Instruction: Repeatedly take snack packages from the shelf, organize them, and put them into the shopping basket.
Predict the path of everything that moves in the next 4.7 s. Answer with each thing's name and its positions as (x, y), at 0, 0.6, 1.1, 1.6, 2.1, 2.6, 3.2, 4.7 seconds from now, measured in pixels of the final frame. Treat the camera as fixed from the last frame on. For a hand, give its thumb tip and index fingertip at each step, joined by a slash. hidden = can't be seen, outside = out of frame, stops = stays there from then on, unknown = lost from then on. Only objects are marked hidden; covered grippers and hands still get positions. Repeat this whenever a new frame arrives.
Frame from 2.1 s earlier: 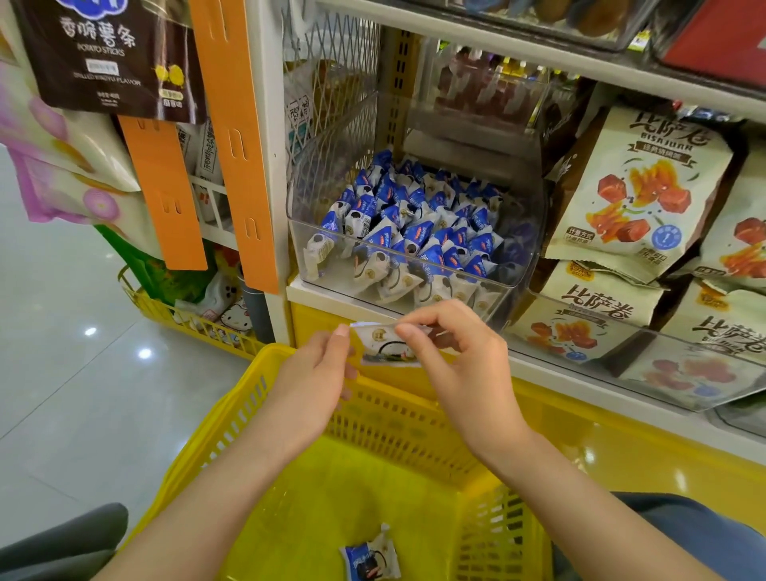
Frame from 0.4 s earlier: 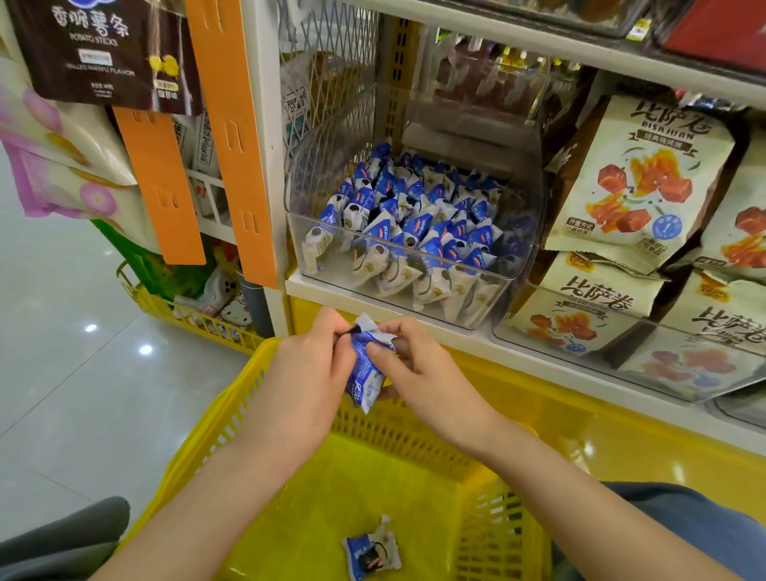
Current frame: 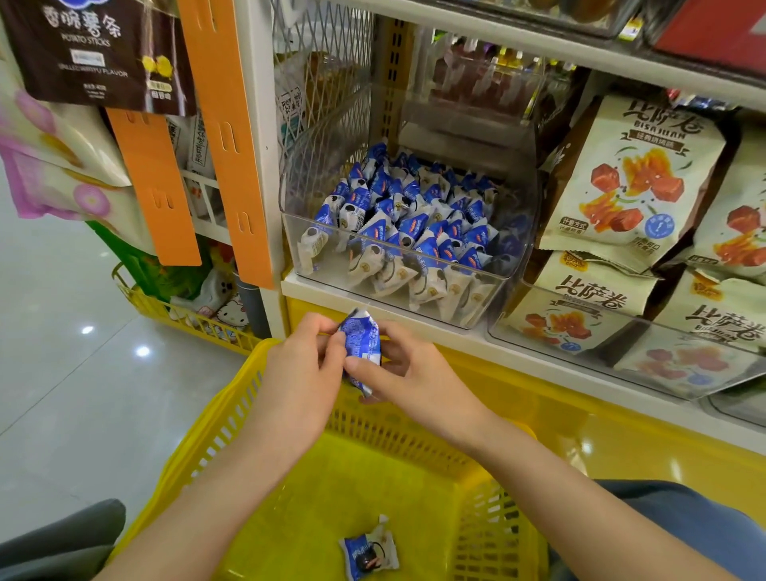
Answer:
blue and white cookie packet: (360, 349) (359, 325) (344, 330) (328, 306) (254, 261) (235, 261) (313, 264) (339, 247)
blue and white cookie packet: (315, 236) (315, 236) (315, 236) (315, 236) (324, 213) (328, 174) (302, 325) (257, 286)
left hand: (340, 329)/(346, 329) (381, 326)/(376, 317) (335, 309)/(351, 299) (337, 311)/(338, 295) (253, 258)/(253, 246) (225, 258)/(230, 263) (347, 340)/(340, 291) (258, 256)/(256, 253)
right hand: (343, 359)/(344, 324) (342, 362)/(348, 298) (363, 349)/(358, 332) (355, 344)/(348, 317) (320, 199)/(338, 219) (351, 141)/(345, 146) (336, 225)/(322, 229) (334, 223)/(337, 226)

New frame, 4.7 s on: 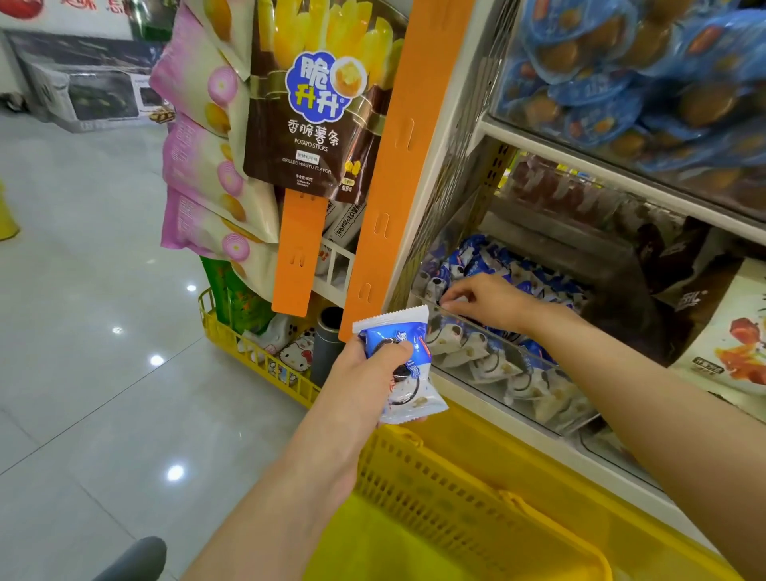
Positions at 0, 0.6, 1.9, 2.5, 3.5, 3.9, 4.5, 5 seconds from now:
blue and white cookie packet: (401, 365) (452, 418) (505, 464) (494, 485) (486, 419) (495, 431) (483, 450) (487, 456)
left hand: (406, 339)/(405, 335) (456, 383)/(464, 375) (486, 425)/(495, 414) (505, 439)/(506, 452) (474, 414)/(485, 392) (487, 427)/(501, 400) (488, 431)/(485, 423) (478, 423)/(486, 435)
right hand: (441, 304)/(439, 306) (470, 373)/(465, 385) (493, 453)/(492, 429) (501, 439)/(500, 447) (517, 444)/(518, 407) (521, 426)/(519, 426) (487, 449)/(500, 446) (494, 428)/(502, 423)

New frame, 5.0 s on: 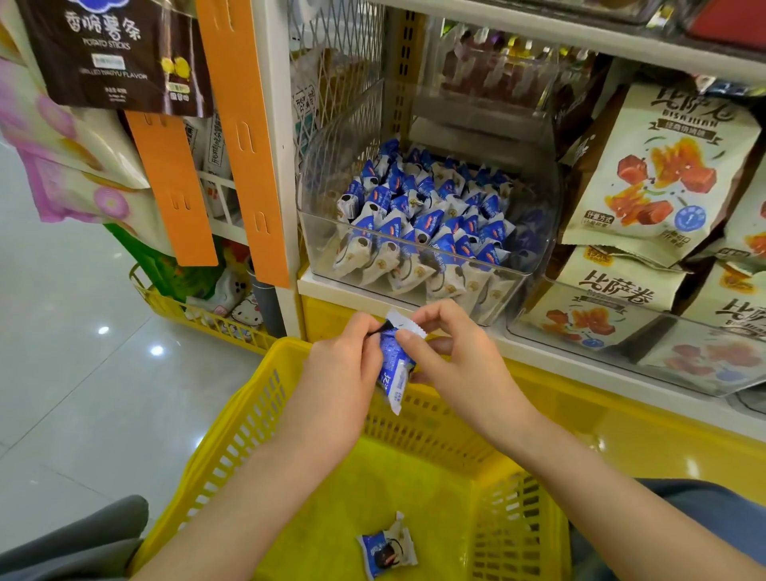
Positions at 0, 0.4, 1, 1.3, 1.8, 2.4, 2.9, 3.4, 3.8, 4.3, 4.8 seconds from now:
blue and white cookie packet: (396, 359) (404, 353) (385, 340) (392, 367) (352, 332) (228, 261) (230, 256) (264, 264) (303, 264) (339, 191) (325, 241)
blue and white cookie packet: (349, 204) (349, 204) (349, 204) (349, 204) (349, 204) (345, 198) (361, 177) (313, 312) (309, 315) (232, 283) (239, 283)
left hand: (379, 329)/(388, 339) (382, 342)/(395, 314) (362, 298)/(404, 313) (425, 359)/(416, 346) (353, 330)/(357, 305) (251, 263)/(253, 258) (247, 257)/(259, 252) (297, 251)/(349, 253) (315, 294)/(358, 273) (239, 250)/(235, 235) (247, 249)/(238, 233)
right hand: (393, 330)/(402, 323) (396, 340)/(393, 318) (394, 335)/(407, 281) (406, 314)/(396, 335) (393, 304)/(382, 309) (328, 211)/(346, 200) (357, 160)/(358, 156) (322, 297)/(319, 290) (329, 247)/(314, 250) (355, 169)/(361, 176) (328, 218)/(342, 231)

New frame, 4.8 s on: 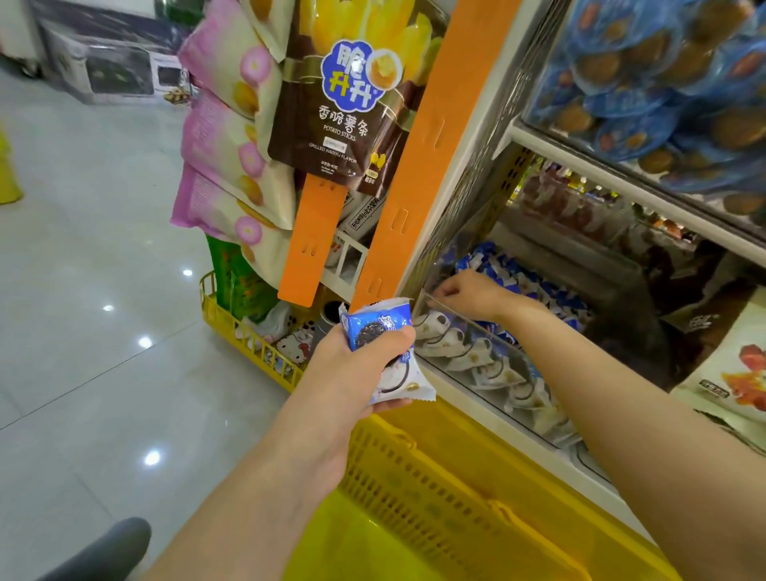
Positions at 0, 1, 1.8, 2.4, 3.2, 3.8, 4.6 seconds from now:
blue and white cookie packet: (387, 352) (465, 442) (480, 474) (483, 422) (468, 433) (479, 477) (485, 411)
left hand: (409, 327)/(401, 310) (469, 396)/(466, 419) (490, 423)/(494, 453) (491, 422)/(476, 404) (465, 406)/(470, 422) (489, 420)/(494, 442) (479, 398)/(506, 406)
right hand: (428, 297)/(438, 313) (479, 410)/(470, 402) (497, 438)/(502, 445) (512, 427)/(507, 419) (487, 432)/(486, 400) (499, 432)/(495, 433) (520, 435)/(504, 422)

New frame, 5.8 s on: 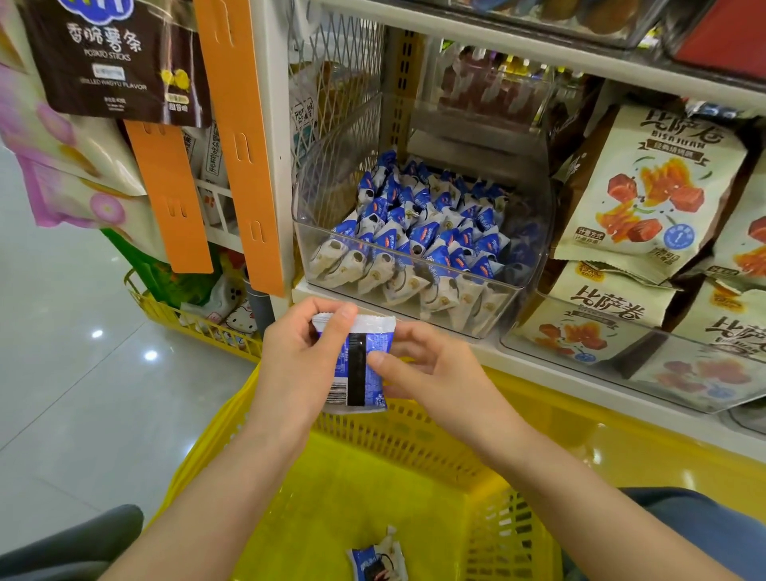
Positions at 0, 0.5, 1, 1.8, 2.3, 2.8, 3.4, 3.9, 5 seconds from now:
blue and white cookie packet: (354, 362) (387, 344) (381, 354) (372, 333) (373, 328) (269, 253) (249, 264) (299, 243) (352, 216)
blue and white cookie packet: (372, 217) (372, 217) (372, 217) (372, 217) (372, 217) (376, 217) (372, 164) (304, 308) (263, 272)
left hand: (350, 301)/(358, 310) (390, 347)/(385, 312) (364, 338)/(387, 306) (390, 337)/(392, 316) (377, 325)/(377, 301) (269, 248)/(266, 234) (243, 254)/(242, 255) (319, 284)/(327, 265) (252, 236)/(253, 234)
right hand: (366, 356)/(363, 334) (387, 332)/(390, 331) (367, 343)/(373, 315) (391, 316)/(381, 293) (401, 286)/(387, 297) (374, 191)/(389, 209) (392, 125)/(394, 151) (340, 213)/(326, 211) (356, 201)/(367, 207)

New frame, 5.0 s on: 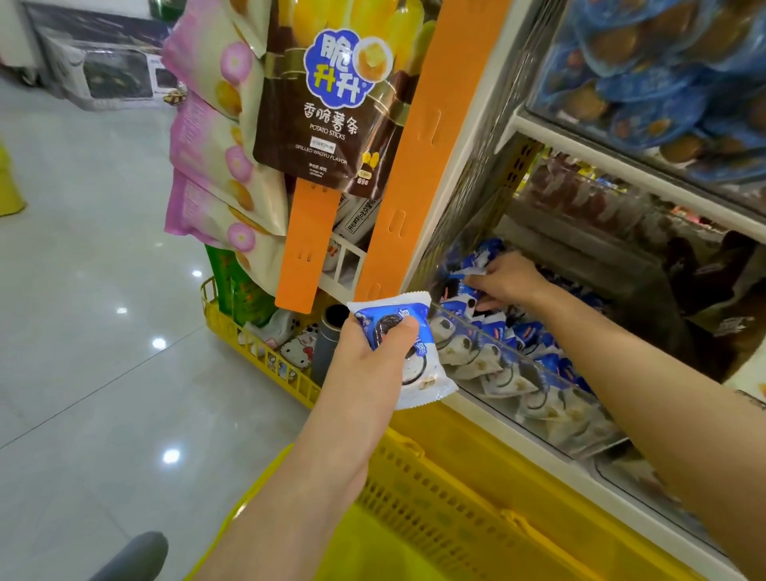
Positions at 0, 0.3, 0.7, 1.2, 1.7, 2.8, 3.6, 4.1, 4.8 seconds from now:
blue and white cookie packet: (405, 350) (406, 355) (424, 366) (477, 435) (486, 470) (496, 468) (493, 409) (494, 418) (487, 444)
left hand: (409, 316)/(404, 311) (413, 323)/(398, 308) (431, 334)/(424, 323) (488, 393)/(502, 396) (500, 418)/(498, 442) (497, 417)/(504, 442) (491, 396)/(510, 396) (491, 428)/(508, 410) (502, 433)/(507, 412)
right hand: (464, 281)/(474, 290) (454, 276)/(473, 288) (506, 243)/(494, 257) (503, 401)/(491, 400) (513, 435)/(511, 440) (520, 429)/(515, 424) (522, 458)/(508, 439) (524, 420)/(508, 419) (517, 433)/(508, 440)

